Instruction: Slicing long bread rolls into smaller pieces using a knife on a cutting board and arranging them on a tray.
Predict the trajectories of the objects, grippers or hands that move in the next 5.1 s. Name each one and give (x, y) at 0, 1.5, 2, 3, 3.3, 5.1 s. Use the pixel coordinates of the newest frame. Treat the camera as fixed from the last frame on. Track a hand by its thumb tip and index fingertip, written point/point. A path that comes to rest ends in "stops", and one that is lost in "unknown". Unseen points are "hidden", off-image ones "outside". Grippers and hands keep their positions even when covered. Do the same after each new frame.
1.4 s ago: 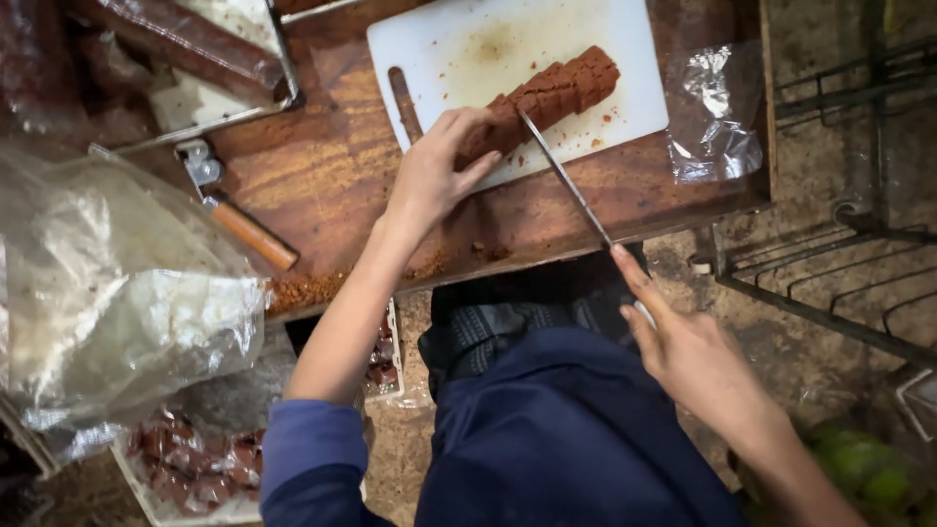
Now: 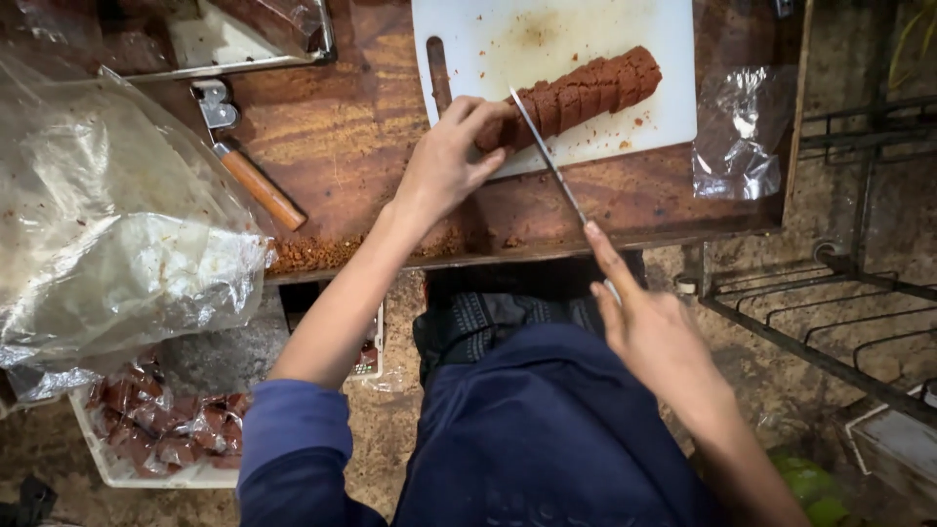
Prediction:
white-handled knife: (577, 209) (537, 187) (552, 219) (664, 68) (679, 109) (679, 109)
brown bread roll: (568, 100) (558, 94) (570, 94) (582, 111) (571, 113) outside
left hand: (507, 155)/(508, 113) (494, 157)/(498, 121) (498, 145)/(491, 114) (517, 158)/(498, 99) (517, 160)/(501, 103) outside
right hand: (595, 299)/(597, 229) (547, 266)/(536, 199) (566, 301)/(555, 238) (655, 154)/(676, 78) (611, 127)/(609, 48) outside

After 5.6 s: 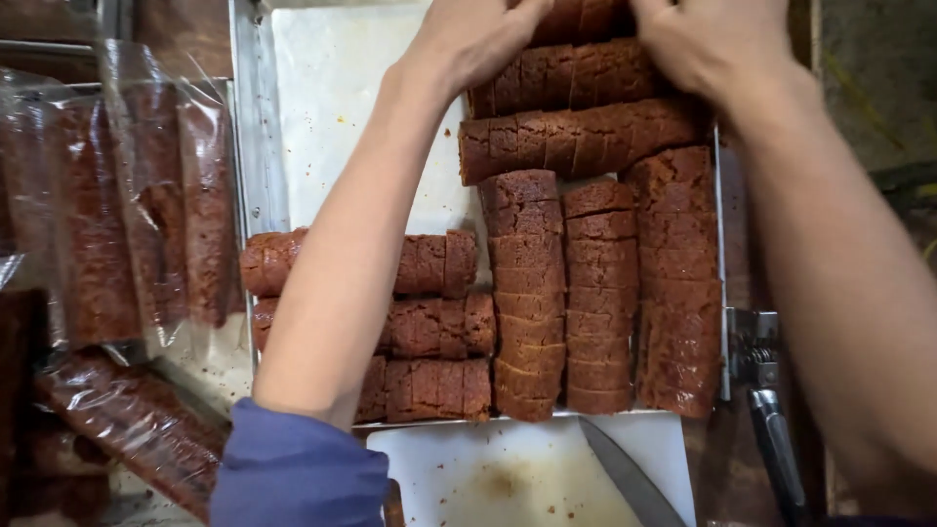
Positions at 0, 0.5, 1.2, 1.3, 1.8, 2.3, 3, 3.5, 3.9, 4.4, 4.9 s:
white-handled knife: (644, 490) (644, 490) (644, 490) (644, 490) (644, 490) (644, 490) (644, 490) (644, 490) (644, 490) (644, 490) (689, 505)
brown bread roll: (578, 18) (569, 50) (554, 102) (554, 102) hidden hidden hidden hidden hidden hidden hidden
brown bread roll: outside outside outside outside outside outside outside outside outside outside (540, 477)
left hand: outside (309, 127)/(305, 122) outside (32, 367)/outside outside outside outside outside outside outside outside/(539, 453)

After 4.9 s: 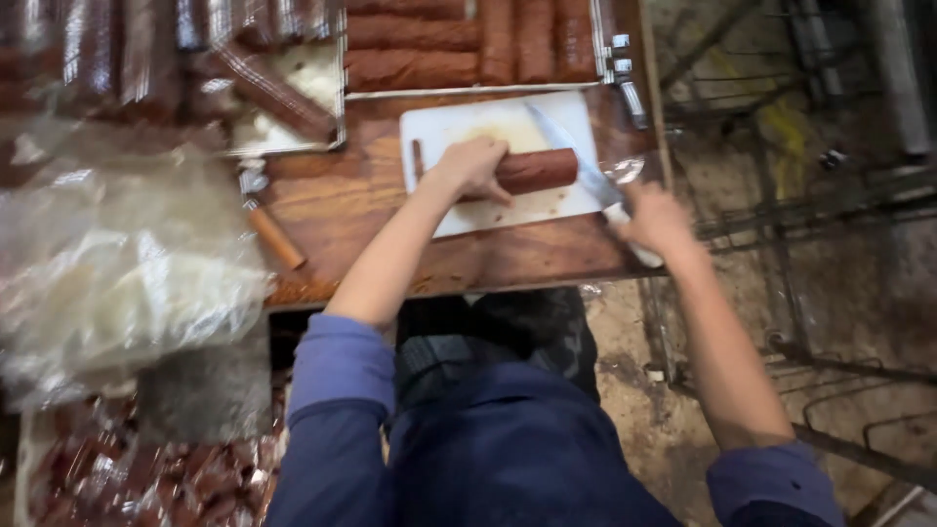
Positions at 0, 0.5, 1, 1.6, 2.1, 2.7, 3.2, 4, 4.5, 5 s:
white-handled knife: (603, 190) (609, 191) (586, 215) (578, 217) (586, 204) (533, 158) (571, 216) (533, 182) (571, 248) (543, 219)
left hand: (512, 208)/(508, 157) (544, 191)/(531, 145) (542, 179)/(549, 154) (544, 158)/(544, 142) (525, 178)/(532, 150) (531, 166)/(527, 146) (516, 185)/(523, 145) (517, 171)/(515, 148) (507, 186)/(510, 158) (507, 183)/(505, 159)
right hand: (614, 222)/(620, 183) (624, 247)/(622, 219) (611, 281)/(604, 247) (592, 278)/(590, 230) (605, 288)/(601, 230) (554, 225)/(551, 181) (595, 289)/(589, 238) (554, 252)/(553, 207) (596, 316)/(589, 265) (562, 288)/(558, 237)

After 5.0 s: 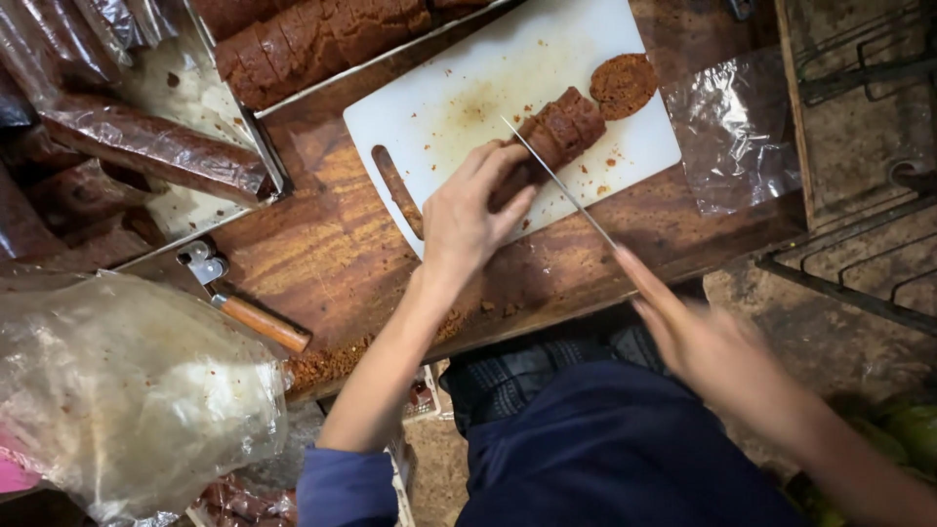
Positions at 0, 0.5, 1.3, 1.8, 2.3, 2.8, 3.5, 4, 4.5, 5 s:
white-handled knife: (597, 228) (601, 239) (610, 259) (589, 241) (582, 250) (586, 258) (594, 268) (587, 281) (585, 271) (508, 183)
brown bread roll: (520, 161) (522, 153) (526, 161) (528, 167) (532, 150) (526, 186) (528, 181) (524, 165) (533, 156) (538, 153)
left hand: (535, 187)/(524, 150) (535, 178)/(522, 146) (525, 205)/(513, 167) (524, 192)/(508, 160) (574, 176)/(559, 86) (552, 151)/(539, 91) (518, 242)/(497, 183) (509, 219)/(504, 174) (515, 223)/(509, 170) (507, 215)/(499, 181)
right hand: (638, 319)/(624, 248) (648, 327)/(624, 266) (654, 348)/(638, 288) (624, 316)/(610, 252) (623, 326)/(603, 261) (630, 329)/(610, 263) (637, 340)/(618, 273) (628, 355)/(609, 298) (627, 361)/(609, 297) (552, 274)/(523, 213)

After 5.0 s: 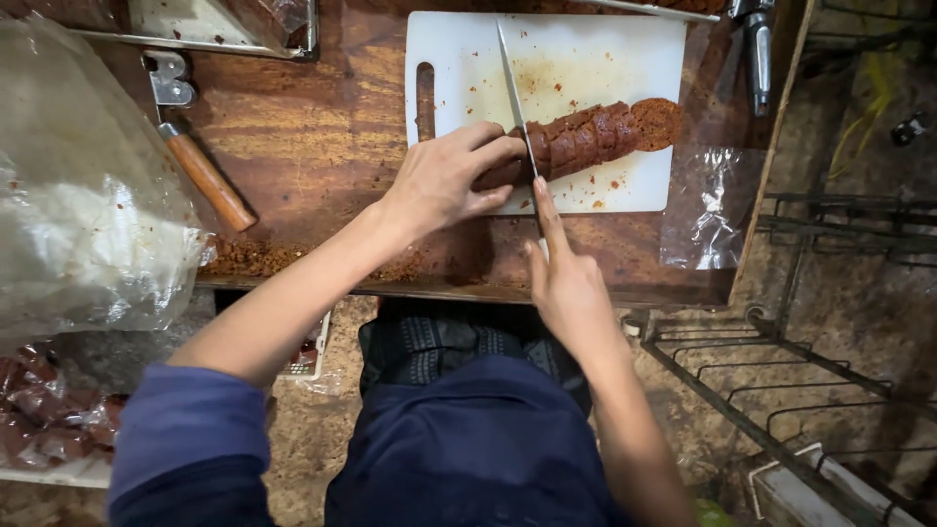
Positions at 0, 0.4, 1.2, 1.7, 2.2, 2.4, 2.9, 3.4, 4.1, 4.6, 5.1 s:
white-handled knife: (530, 155) (533, 225) (530, 281) (516, 274) (539, 292) (521, 296) (477, 163) (512, 253) (685, 372) (683, 180) (684, 141)
brown bread roll: (556, 148) (553, 152) (538, 155) (542, 158) (545, 146) (541, 150) (544, 143) (549, 142) (522, 133) (519, 133) (545, 157)
left hand: (504, 191)/(514, 155) (510, 190)/(517, 148) (481, 200)/(497, 160) (479, 186)/(484, 150) (460, 201)/(475, 164) (456, 200)/(474, 162) (455, 197)/(468, 166) (459, 195)/(457, 149) (634, 160)/(675, 96) (607, 147)/(632, 83) (503, 215)/(488, 116)
right hand: (529, 255)/(532, 187) (533, 317)/(547, 251) (535, 358)/(546, 288) (520, 342)/(521, 277) (536, 376)/(538, 305) (521, 374)/(521, 306) (479, 259)/(481, 197) (515, 350)/(510, 287) (641, 414)/(691, 365) (631, 238)/(665, 189) (598, 165)/(609, 104)

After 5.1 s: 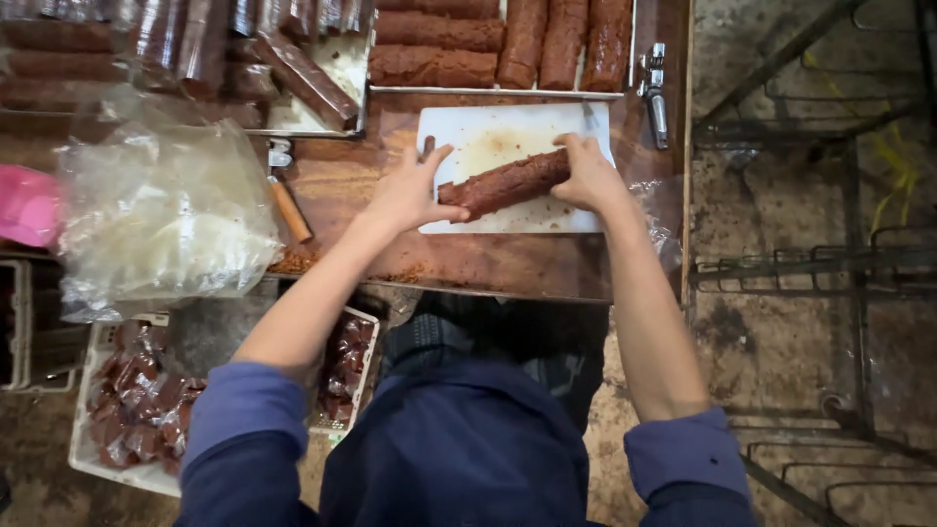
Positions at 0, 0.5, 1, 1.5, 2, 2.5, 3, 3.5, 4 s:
brown bread roll: (508, 184) (500, 178) outside outside outside stops
brown bread roll: (205, 44) (205, 44) (205, 44) (205, 44) (205, 44) (205, 44) (205, 44) (191, 46) (514, 121)
clear plastic wrapper: (168, 208) (168, 208) (168, 208) (168, 208) (168, 208) (161, 206) (138, 206) stops
clear plastic wrapper: (205, 44) (205, 44) (205, 44) (205, 44) (205, 44) (205, 44) (205, 44) (191, 46) (515, 117)
left hand: (470, 219)/(455, 150) (462, 207)/(454, 163) outside outside (203, 117)/(171, 81) (184, 214)/(141, 200) (299, 97)/(272, 75) (206, 41)/(188, 18) (512, 151)/(502, 103)
right hand: (554, 191)/(556, 148) (526, 192)/(542, 144) outside (459, 5)/outside (578, 257)/(585, 230) (570, 251)/(566, 239) (573, 251)/(573, 244) (566, 259)/(568, 261) (595, 203)/(572, 198)

